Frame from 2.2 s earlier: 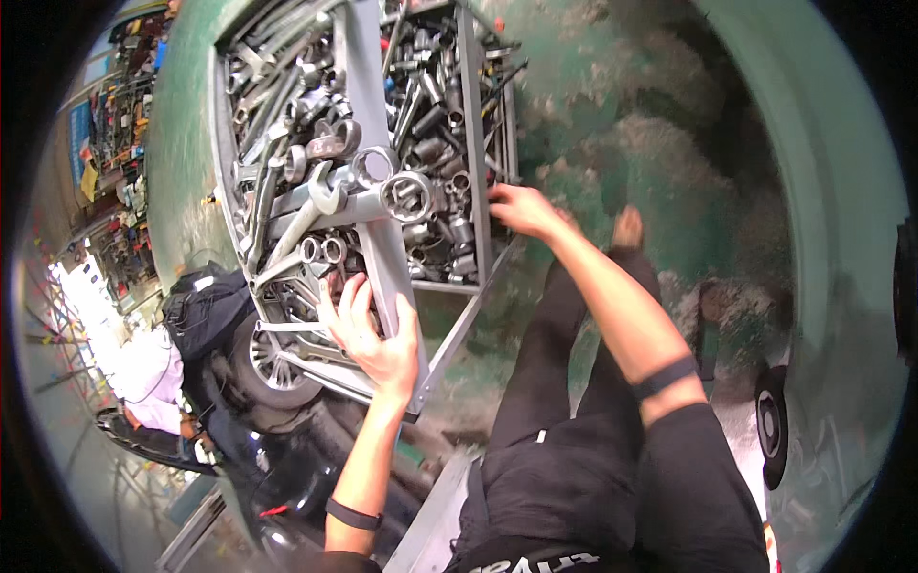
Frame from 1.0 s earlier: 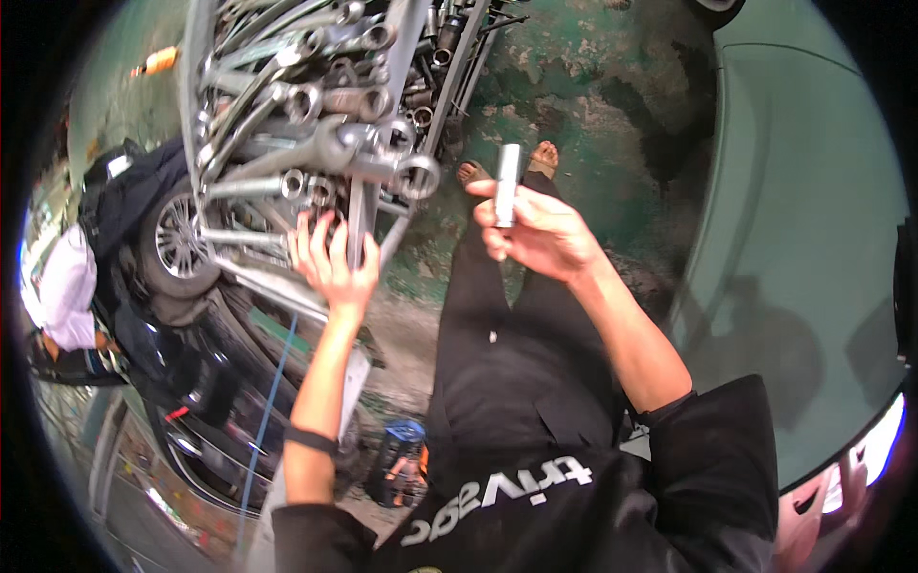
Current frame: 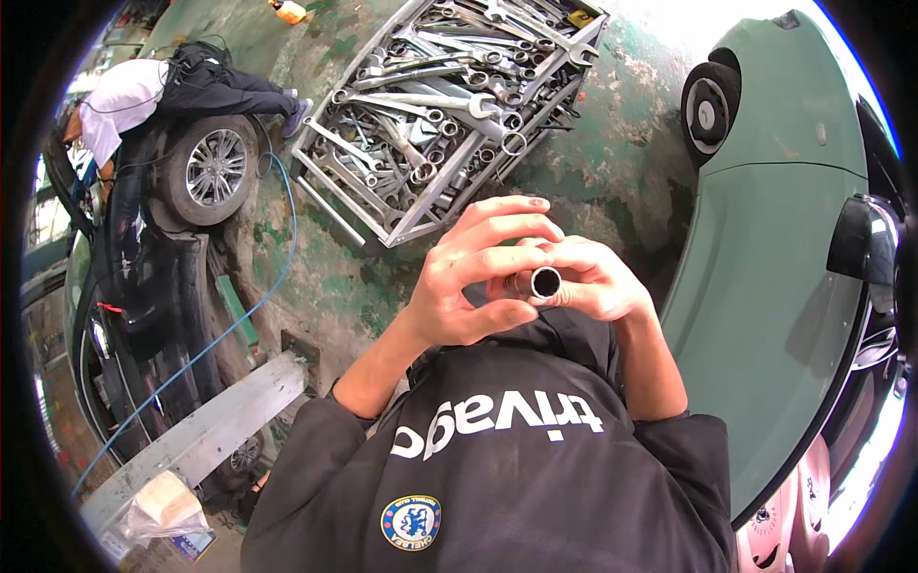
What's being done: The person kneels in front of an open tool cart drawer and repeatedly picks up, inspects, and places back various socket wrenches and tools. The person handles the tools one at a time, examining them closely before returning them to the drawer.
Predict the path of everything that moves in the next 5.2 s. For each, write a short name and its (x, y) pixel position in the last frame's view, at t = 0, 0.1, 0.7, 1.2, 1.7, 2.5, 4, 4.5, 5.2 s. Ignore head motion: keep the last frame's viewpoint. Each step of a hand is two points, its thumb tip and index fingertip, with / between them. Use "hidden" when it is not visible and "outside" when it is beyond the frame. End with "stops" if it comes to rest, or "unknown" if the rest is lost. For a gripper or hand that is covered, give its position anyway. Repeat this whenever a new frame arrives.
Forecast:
deep chrome socket: (536, 284) (527, 285) (499, 244) (454, 186) hidden hidden hidden hidden hidden
left hand: (544, 308)/(553, 253) (536, 301)/(542, 259) (436, 189)/(434, 163) (420, 196)/(417, 167) (384, 217)/(379, 190) (410, 230)/(397, 192) (413, 205)/(405, 208) (460, 191)/(457, 195) (464, 188)/(460, 192)
right hand: (534, 302)/(509, 273) (530, 303)/(503, 275) (497, 256)/(495, 253) (447, 194)/(449, 183) (448, 181)/(455, 161) (440, 183)/(458, 169) (507, 133)/(507, 125) (515, 125)/(509, 123) (508, 122)/(503, 119)

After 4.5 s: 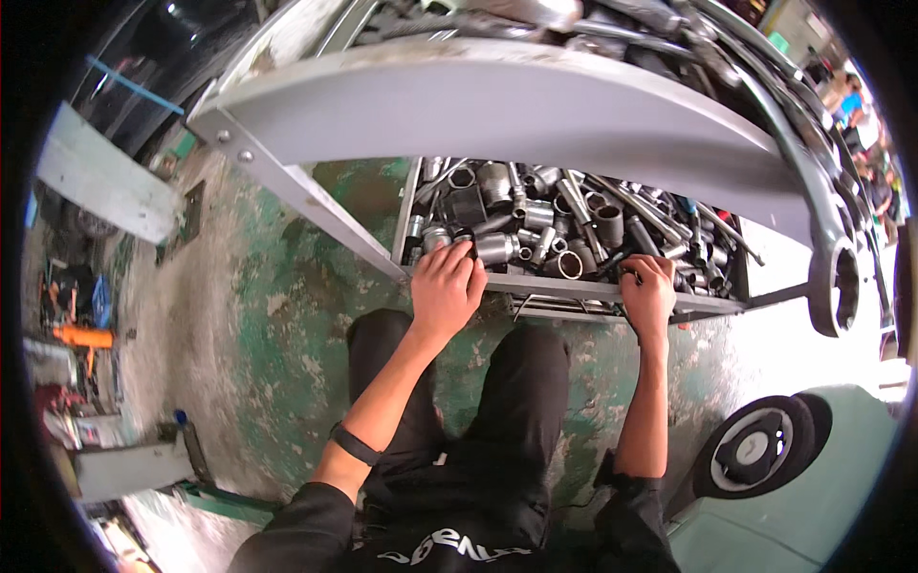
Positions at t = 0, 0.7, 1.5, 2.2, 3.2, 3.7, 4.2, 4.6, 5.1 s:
deep steel socket: hidden hidden (524, 265) (474, 309) (548, 232) (505, 310) (554, 263) (566, 251) hidden
left hand: (477, 264)/(468, 264) (489, 268)/(477, 266) (487, 289)/(492, 272) (438, 299)/(490, 313) (448, 292)/(464, 302) (461, 309)/(476, 311) (453, 304)/(466, 309) (456, 315)/(466, 320) (404, 275)/(376, 248)
right hand: (632, 275)/(628, 265) (632, 261)/(630, 251) (517, 287)/(533, 233) (454, 353)/(483, 257) (535, 256)/(564, 204) (498, 307)/(514, 250) (573, 269)/(549, 251) (584, 239)/(560, 240) (455, 229)/(458, 188)

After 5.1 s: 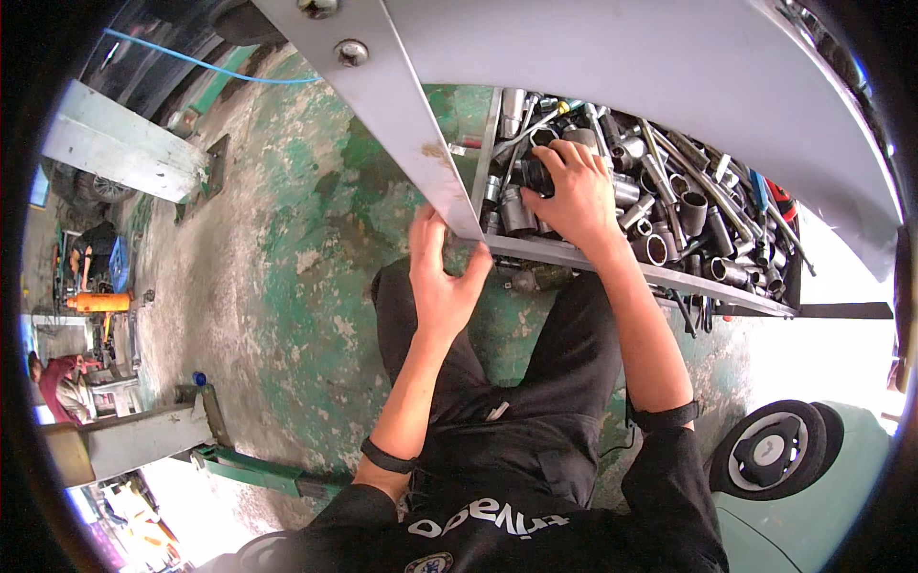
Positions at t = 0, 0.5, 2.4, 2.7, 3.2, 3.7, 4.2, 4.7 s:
large black socket: (538, 175) (583, 192) hidden hidden hidden hidden hidden (695, 164)
long grooved chrome socket: hidden hidden hidden hidden (659, 190) (655, 191) (658, 226) (652, 268)
left hand: (478, 243)/(446, 209) (485, 202)/(473, 199) (468, 204)/(454, 196) (467, 201)/(460, 197) (468, 198)/(460, 199) (469, 197)/(461, 203) (531, 297)/(496, 269) (618, 305)/(617, 258)
right hand: (532, 194)/(539, 148) (585, 213)/(580, 171) (615, 169)/(622, 155) (666, 166)/(682, 156) (657, 199)/(672, 189) (677, 201)/(682, 192) (685, 227)/(682, 201) (690, 267)/(695, 233)

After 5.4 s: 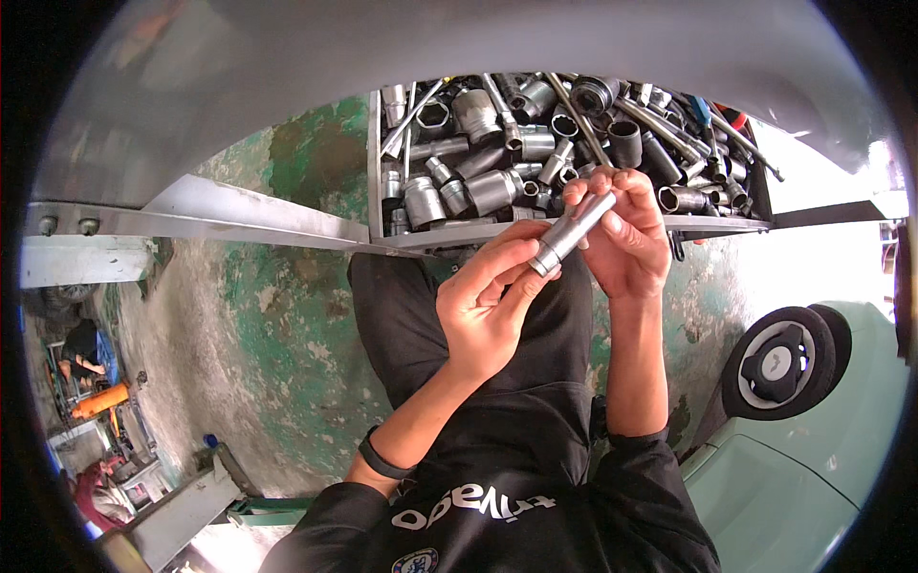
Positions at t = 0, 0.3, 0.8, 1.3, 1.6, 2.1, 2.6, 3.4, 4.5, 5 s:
long grooved chrome socket: (572, 233) (556, 235) (524, 225) (523, 243) (518, 262) (497, 276) (431, 167) (480, 195) hidden hidden
stepped chrome socket: hidden hidden hidden hidden hidden hidden hidden (539, 155) (556, 218) (548, 233)
left hand: (545, 278)/(538, 243) (536, 277)/(514, 222) (491, 242)/(477, 176) (491, 259)/(480, 171) (501, 279)/(476, 172) (490, 279)/(471, 177) (449, 168)/(439, 141) (502, 188)/(495, 162) (524, 240)/(508, 154) (506, 245)/(480, 148)
right hand: (619, 224)/(618, 176) (607, 237)/(598, 180) (563, 263)/(588, 204) (557, 282)/(578, 257) (555, 299)/(569, 273) (530, 283)/(529, 262) (563, 164)/(581, 149) (555, 166)/(571, 154) (581, 254)/(603, 233) (566, 267)/(609, 223)

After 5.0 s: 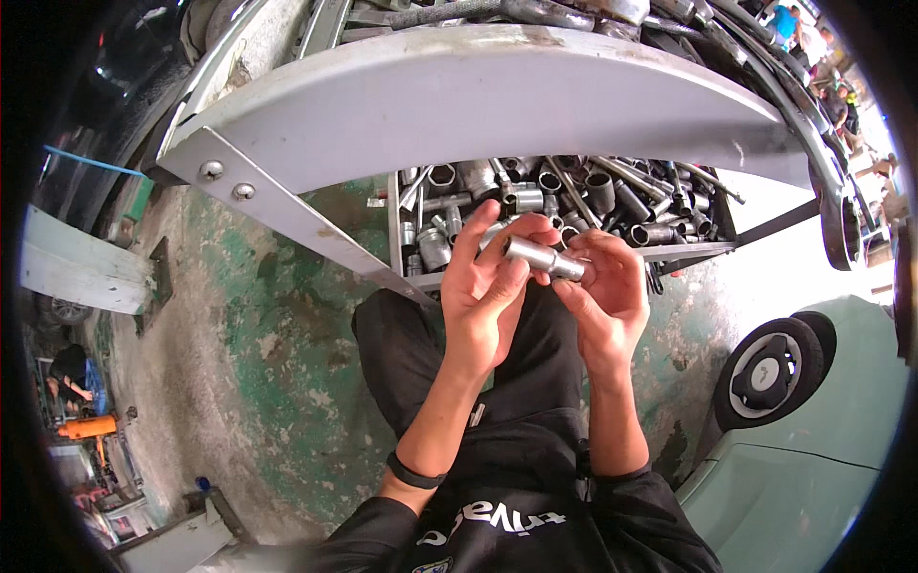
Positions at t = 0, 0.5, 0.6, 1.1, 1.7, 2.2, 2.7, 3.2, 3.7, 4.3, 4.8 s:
stepped chrome socket: (545, 259) (524, 259) (523, 259) (512, 254) (467, 229) (469, 233) hidden hidden hidden hidden hidden
long steel wrench handle: (572, 193) (572, 193) (572, 193) (572, 193) (572, 193) (572, 193) (575, 196) (571, 189) (669, 202) (656, 225) (656, 225)
left hand: (517, 268)/(495, 198) (496, 258)/(463, 181) (497, 258)/(464, 181) (506, 255)/(491, 207) (474, 227)/(470, 214) (474, 229)/(473, 218) stops
right hand: (560, 286)/(589, 249) (545, 300)/(557, 269) (543, 301)/(556, 270) (524, 292)/(535, 271) (578, 243)/(578, 237) (608, 225)/(612, 221) (573, 213)/(597, 208) (572, 205)/(576, 216) (664, 216)/(664, 232) (566, 199)/(569, 185) (543, 225)/(540, 196)

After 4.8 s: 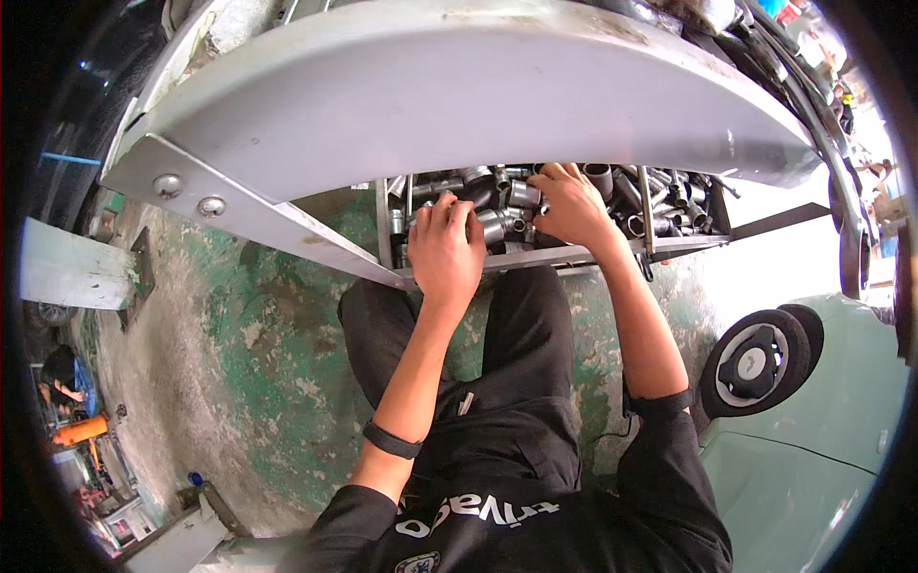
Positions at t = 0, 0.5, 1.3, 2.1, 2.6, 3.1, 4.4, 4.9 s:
stepped chrome socket: hidden hidden hidden (455, 225) (475, 223) (501, 221) (478, 240) (509, 273)
long chrome extension bar: hidden hidden hidden hidden hidden (606, 190) (572, 199) (572, 199)
left hand: (471, 217)/(467, 209) (470, 216)/(467, 203) (465, 210)/(447, 178) (457, 214)/(437, 183) (470, 219)/(446, 183) (479, 231)/(481, 208) (466, 249)/(438, 214) (503, 290)/(482, 252)
right hand: (537, 213)/(534, 182) (548, 163)/(553, 145) (518, 144)/(532, 112) (475, 123)/(480, 104) (522, 139)/(523, 119) (522, 226)/(509, 198) (513, 273)/(513, 230) (515, 286)/(512, 246)

